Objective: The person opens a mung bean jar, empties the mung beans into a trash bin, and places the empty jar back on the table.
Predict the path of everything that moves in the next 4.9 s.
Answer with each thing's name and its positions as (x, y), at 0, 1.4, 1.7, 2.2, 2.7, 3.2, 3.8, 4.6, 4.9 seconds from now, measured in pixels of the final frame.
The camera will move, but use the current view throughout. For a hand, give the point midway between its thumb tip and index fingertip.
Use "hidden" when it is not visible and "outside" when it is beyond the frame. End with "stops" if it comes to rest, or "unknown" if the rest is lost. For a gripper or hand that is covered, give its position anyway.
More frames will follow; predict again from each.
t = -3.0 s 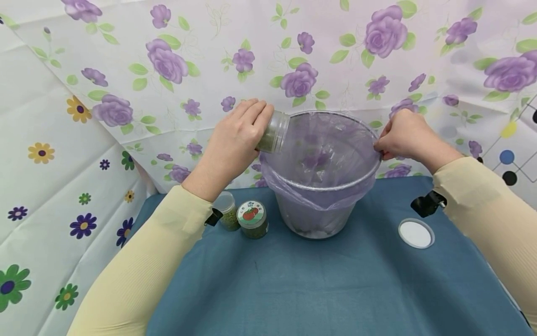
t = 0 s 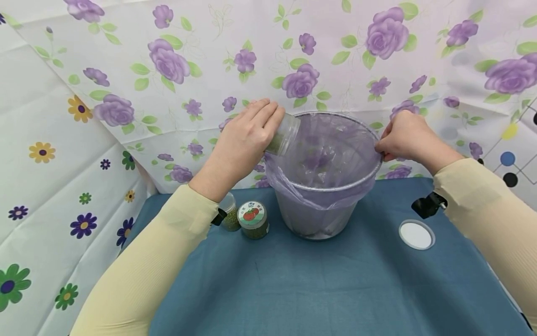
clear open plastic jar: (283, 133) (286, 134) (287, 134) (289, 134) (292, 135) (296, 136) stops

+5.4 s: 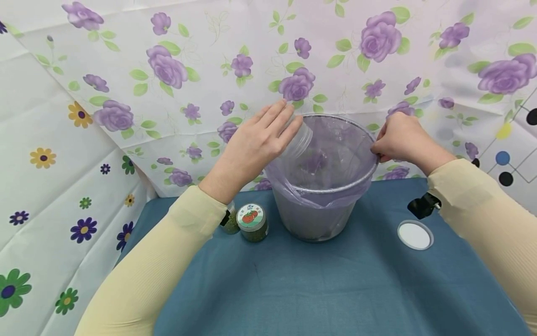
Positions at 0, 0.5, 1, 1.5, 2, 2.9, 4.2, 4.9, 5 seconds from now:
clear open plastic jar: (294, 138) (296, 137) (292, 136) (276, 136) (254, 135) (240, 180) (312, 251) (352, 253) (352, 251)
left hand: (285, 124) (286, 123) (282, 122) (269, 134) (251, 138) (241, 178) (310, 249) (346, 252) (348, 251)

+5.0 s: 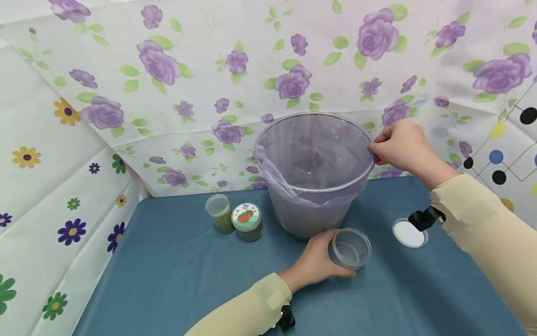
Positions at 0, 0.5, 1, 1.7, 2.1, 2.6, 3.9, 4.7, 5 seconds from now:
mung bean jar with tomato-print lid: (248, 222) (248, 222) (248, 222) (248, 222) (248, 222) (248, 222) (254, 223) (259, 234) (259, 234)
left hand: (345, 251) (344, 252) (341, 250) (293, 235) (264, 229) (244, 231) (251, 222) (259, 230) (260, 232)
right hand: (363, 149) (363, 149) (363, 149) (372, 153) (375, 183) (374, 212) (368, 232) (372, 231) (369, 225)

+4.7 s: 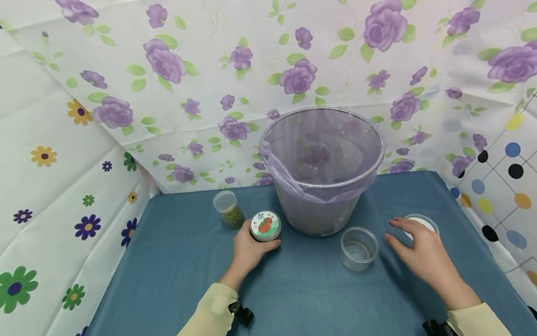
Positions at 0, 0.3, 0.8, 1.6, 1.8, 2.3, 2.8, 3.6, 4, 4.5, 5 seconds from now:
mung bean jar with tomato-print lid: (266, 230) (265, 230) (282, 243) (304, 252) (304, 251) (308, 250) (308, 253) stops
left hand: (266, 226) (266, 228) (283, 240) (300, 248) (301, 249) (301, 248) (304, 252) stops
right hand: (380, 227) (377, 222) (350, 219) (295, 247) (296, 246) (300, 242) (300, 248) (301, 248) (301, 247) (299, 251) (299, 251)

